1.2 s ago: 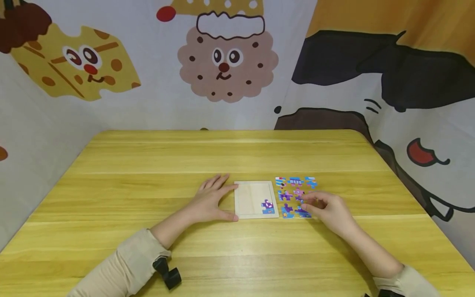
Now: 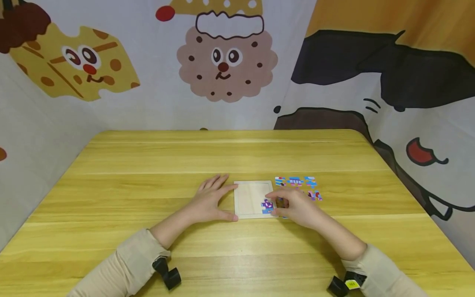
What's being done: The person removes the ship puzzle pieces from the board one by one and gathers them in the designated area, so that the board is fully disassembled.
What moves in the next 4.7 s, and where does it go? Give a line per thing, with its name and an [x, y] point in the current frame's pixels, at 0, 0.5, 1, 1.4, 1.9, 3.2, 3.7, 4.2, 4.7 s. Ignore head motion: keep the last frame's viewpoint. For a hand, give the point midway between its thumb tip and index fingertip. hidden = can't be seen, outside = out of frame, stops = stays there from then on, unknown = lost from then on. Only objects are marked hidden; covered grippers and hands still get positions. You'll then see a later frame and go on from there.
blue corner puzzle piece with purple life ring: [267, 206] [267, 206] [267, 206] [268, 206] [268, 206] [295, 202] [311, 204] [320, 208] [323, 209]
right hand: [270, 207] [268, 207] [268, 208] [269, 208] [269, 208] [298, 201] [313, 203] [323, 204] [324, 206]

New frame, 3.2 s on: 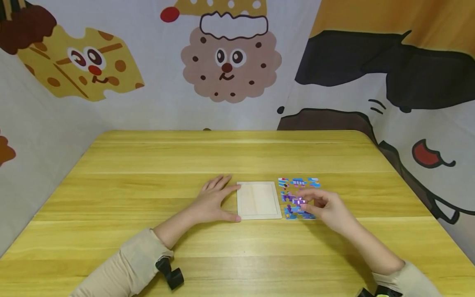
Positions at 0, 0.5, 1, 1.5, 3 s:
blue corner puzzle piece with purple life ring: [298, 204] [315, 206] [324, 209] [326, 211] hidden
right hand: [301, 203] [316, 204] [327, 206] [327, 208] unknown

